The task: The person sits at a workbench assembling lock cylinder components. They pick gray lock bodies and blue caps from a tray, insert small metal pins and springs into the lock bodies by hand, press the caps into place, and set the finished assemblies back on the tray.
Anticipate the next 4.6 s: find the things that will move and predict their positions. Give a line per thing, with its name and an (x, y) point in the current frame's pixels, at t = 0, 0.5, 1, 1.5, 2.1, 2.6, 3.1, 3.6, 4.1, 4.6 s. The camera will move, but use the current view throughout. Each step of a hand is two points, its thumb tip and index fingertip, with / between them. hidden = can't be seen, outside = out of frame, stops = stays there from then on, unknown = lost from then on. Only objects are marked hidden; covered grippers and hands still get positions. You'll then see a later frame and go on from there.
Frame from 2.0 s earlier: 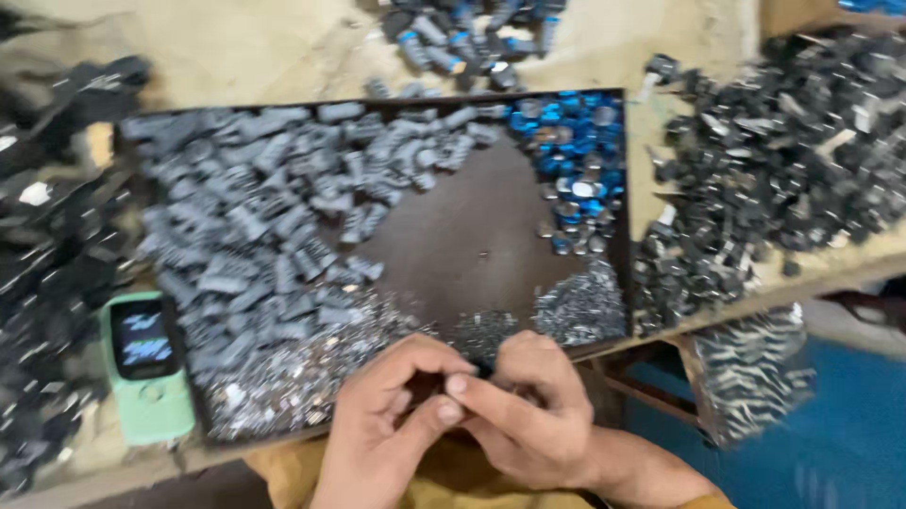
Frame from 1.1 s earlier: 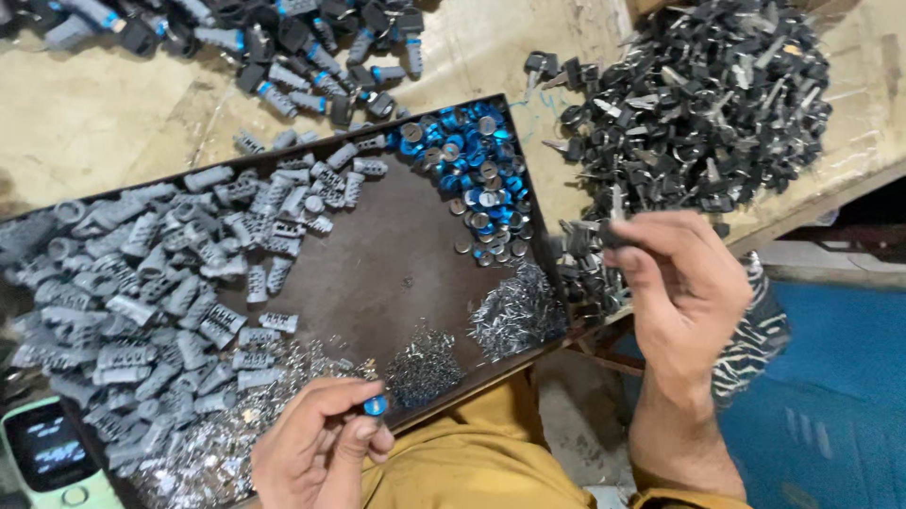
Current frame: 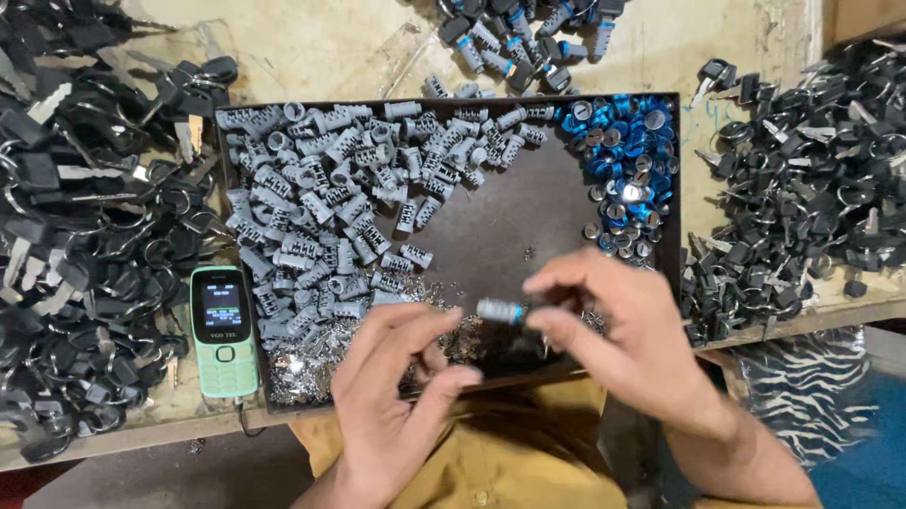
gray lock body with blue cap: (500, 311) (467, 197) stops
black-headed keys on a ring: (544, 311) (490, 207) stops
left hand: (467, 366)/(447, 321) (430, 366)/(423, 353) (492, 413)/(483, 406) (474, 386)/(469, 384) (465, 392)/(454, 390) (506, 376)/(498, 381) (514, 380)/(510, 383) (520, 384)/(505, 386) (484, 381)/(484, 378) (497, 381)/(493, 384)
right hand: (542, 319)/(541, 289) (486, 293)/(470, 284) (491, 408)/(500, 393) (560, 290)/(561, 271) (570, 296)/(548, 290) (535, 363)/(538, 358) (544, 373)/(544, 372) (538, 378)/(539, 369) (627, 329)/(623, 315) (641, 333)/(638, 333)

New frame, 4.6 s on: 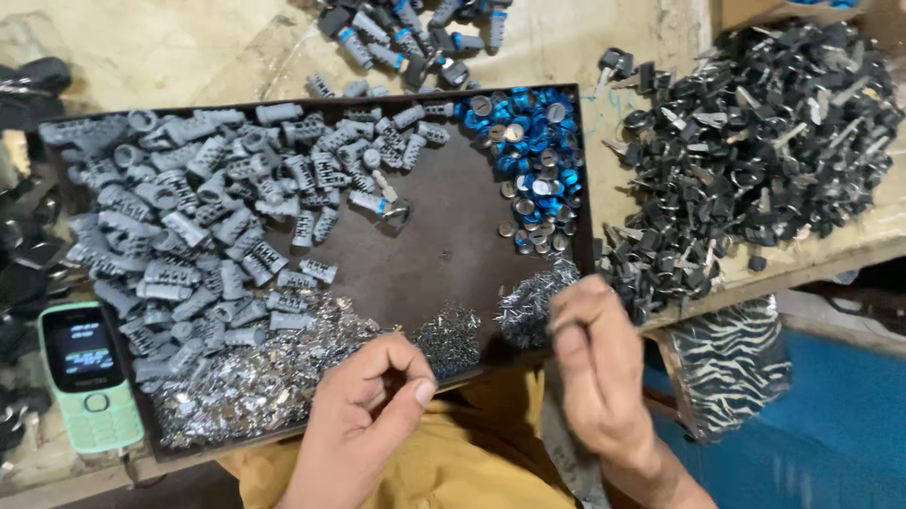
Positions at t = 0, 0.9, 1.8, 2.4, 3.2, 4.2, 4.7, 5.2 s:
gray slotted lock body: hidden hidden hidden (439, 363) (428, 374) (405, 372) (425, 369) (401, 364)
blue metal cap: hidden hidden hidden hidden hidden hidden (439, 353) (413, 352)
left hand: (426, 386)/(421, 390) (434, 373)/(427, 375) (374, 356)/(373, 366) (416, 369)/(407, 378) (411, 384)/(391, 381) (398, 381)/(395, 375) (424, 380)/(415, 375) (434, 387)/(421, 330)
right hand: (560, 324)/(558, 325) (452, 378)/(461, 367) (400, 307)/(382, 284) (452, 363)/(432, 344) (449, 370)/(429, 353) (518, 235)/(514, 220) (457, 360)/(436, 333) (414, 426)/(420, 365)

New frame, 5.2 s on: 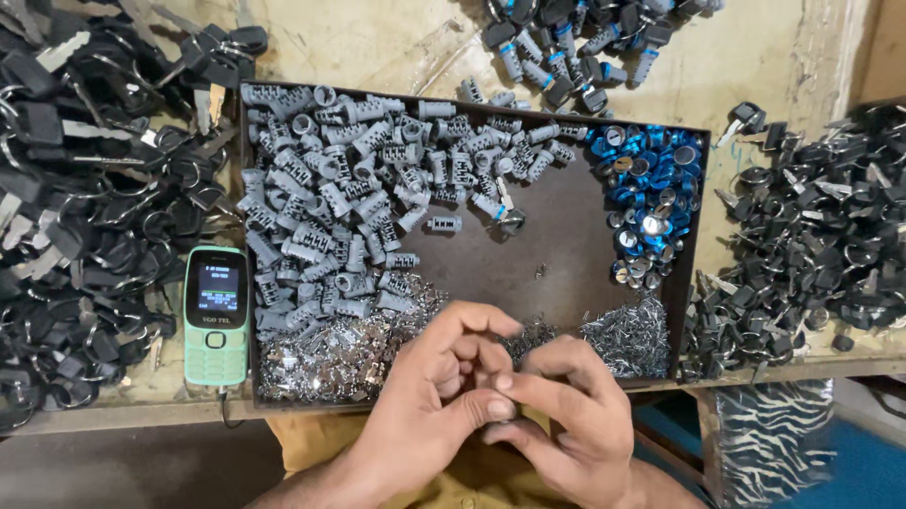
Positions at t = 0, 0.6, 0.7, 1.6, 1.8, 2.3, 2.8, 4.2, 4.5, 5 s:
gray lock body with blue cap: (488, 206) (508, 212) (562, 251) (504, 374) (513, 367) hidden hidden hidden hidden hidden
black-headed keys on a ring: (511, 219) (548, 238) (576, 271) (534, 385) (507, 385) (494, 377) (535, 368) (505, 399) hidden hidden
gray slotted lock body: (484, 367) (458, 355) (458, 356) hidden hidden (439, 386) (418, 370) (470, 388) (514, 305) hidden
blue metal cap: (494, 358) (465, 351) (467, 352) hidden hidden (451, 387) (436, 370) (485, 388) hidden hidden
left hand: (511, 397)/(508, 339) (462, 353)/(471, 342) (459, 352)/(469, 342) (456, 413)/(478, 396) (454, 392)/(468, 364) (445, 396)/(444, 364) (431, 374)/(428, 351) (483, 392)/(481, 361) (460, 384)/(445, 339) (420, 366)/(418, 351)
right hand: (482, 429)/(504, 372) (527, 243)/(534, 203) (558, 283)/(568, 244) (532, 396)/(524, 371) (525, 392)/(525, 354) (491, 376)/(467, 323) (527, 358)/(498, 323) (484, 425)/(474, 330) (535, 324)/(514, 276) (444, 355)/(428, 337)

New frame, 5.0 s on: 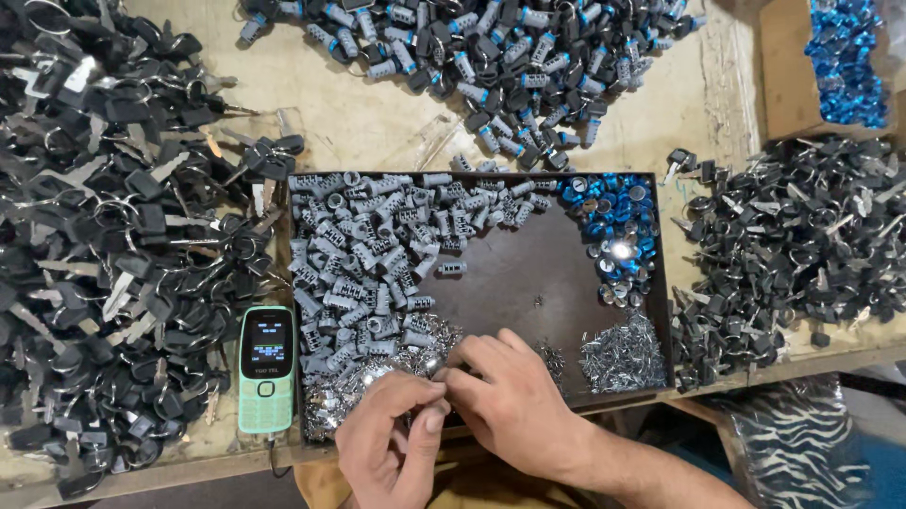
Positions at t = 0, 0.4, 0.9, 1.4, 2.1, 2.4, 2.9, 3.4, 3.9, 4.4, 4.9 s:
small metal plate: hidden hidden (487, 438) (477, 423) (486, 424) (479, 420) stops
left hand: (436, 403)/(433, 389) (425, 415)/(417, 398) (478, 442)/(467, 430) (468, 426)/(464, 422) (477, 429)/(470, 425) (473, 424)/(469, 418) (473, 424)/(466, 418) stops
right hand: (456, 395)/(440, 377) (477, 398)/(448, 377) (488, 440)/(503, 429) (550, 329)/(555, 306) (588, 313)/(577, 299) (564, 322)/(565, 306) (558, 329)/(553, 311) (575, 315)/(574, 302) (577, 315)/(572, 301) (559, 304)/(565, 296) (597, 301)/(597, 288)

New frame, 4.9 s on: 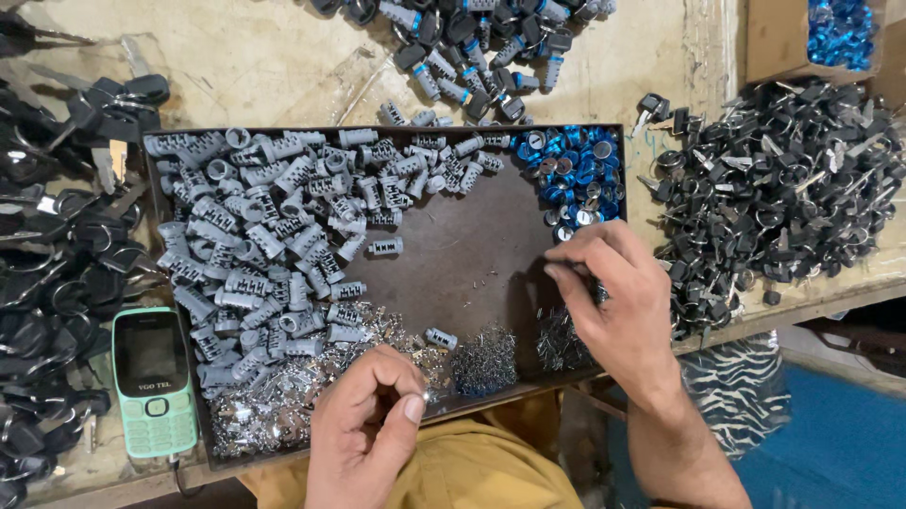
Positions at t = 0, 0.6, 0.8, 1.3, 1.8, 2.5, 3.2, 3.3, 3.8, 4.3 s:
small metal plate: (428, 397) (458, 392) (470, 382) (473, 382) (468, 380) (438, 400) (481, 394) (482, 394) (480, 390) (462, 395)
left hand: (418, 400)/(408, 402) (448, 395)/(442, 397) (462, 386)/(456, 388) (462, 386)/(461, 394) (463, 383)/(458, 388) (430, 403)/(427, 401) (464, 388)/(469, 394) (463, 390)/(470, 392) (468, 387)/(467, 391) (447, 395)/(446, 401)
right hand: (556, 266)/(556, 253) (519, 315)/(518, 302) (486, 389)/(488, 377) (478, 383)/(491, 374) (492, 367)/(493, 345) (599, 332)/(601, 323) (488, 396)/(502, 387) (489, 395)/(502, 386) (478, 392)/(497, 390) (490, 350)/(490, 326)

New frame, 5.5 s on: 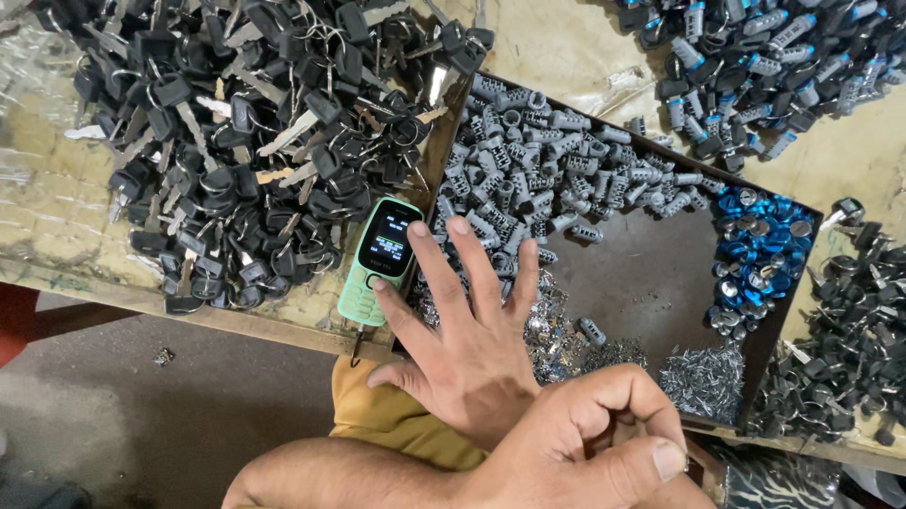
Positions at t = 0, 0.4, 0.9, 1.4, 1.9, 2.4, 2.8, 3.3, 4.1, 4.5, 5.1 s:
gray slotted lock body: (592, 331) (592, 331) (594, 334) (609, 390) (616, 405) (612, 407) (613, 411) hidden hidden hidden hidden
small metal plate: (687, 460) (685, 483) (648, 450) (618, 423) (593, 400) (592, 407) hidden hidden hidden hidden hidden
left hand: (665, 452)/(667, 453) (666, 479)/(658, 471) outside (585, 396)/(574, 402) (585, 390)/(570, 399) (586, 405)/(571, 404) (597, 408)/(571, 399) (604, 437)/(626, 424) (616, 503)/(639, 496) outside/(647, 500) (649, 503)/(631, 494)
right hand: (364, 377)/(385, 293) (389, 388)/(409, 311) (592, 351)/(605, 326) (608, 401)/(624, 380) (603, 404)/(616, 389) (596, 407)/(620, 394) (598, 408)/(631, 406) (582, 403)/(626, 406) (367, 368)/(382, 295) (365, 369)/(385, 292) (358, 366)/(382, 291)

